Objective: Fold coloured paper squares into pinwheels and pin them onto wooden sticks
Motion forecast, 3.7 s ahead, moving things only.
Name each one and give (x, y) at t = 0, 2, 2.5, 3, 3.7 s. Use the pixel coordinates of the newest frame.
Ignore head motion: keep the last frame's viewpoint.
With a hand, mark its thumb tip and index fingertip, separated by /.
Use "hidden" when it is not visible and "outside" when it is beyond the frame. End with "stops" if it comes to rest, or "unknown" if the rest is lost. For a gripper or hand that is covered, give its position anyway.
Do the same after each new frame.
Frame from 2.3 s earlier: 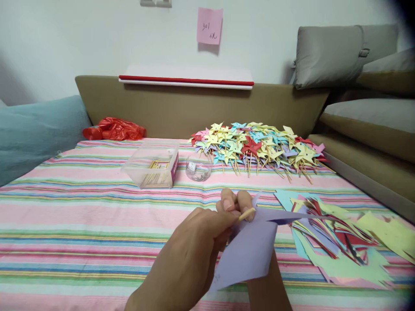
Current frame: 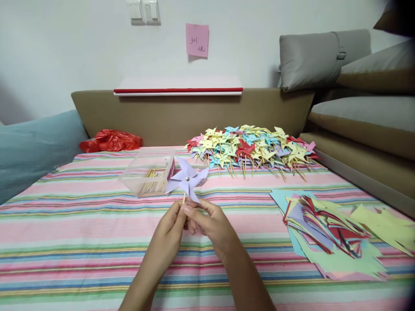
yellow paper square: (385, 226) (385, 226) hidden hidden (217, 198)
left hand: (191, 204)/(193, 216) (238, 265)/(234, 279) (237, 265)/(229, 280) (251, 257)/(238, 271) (218, 196)/(221, 191)

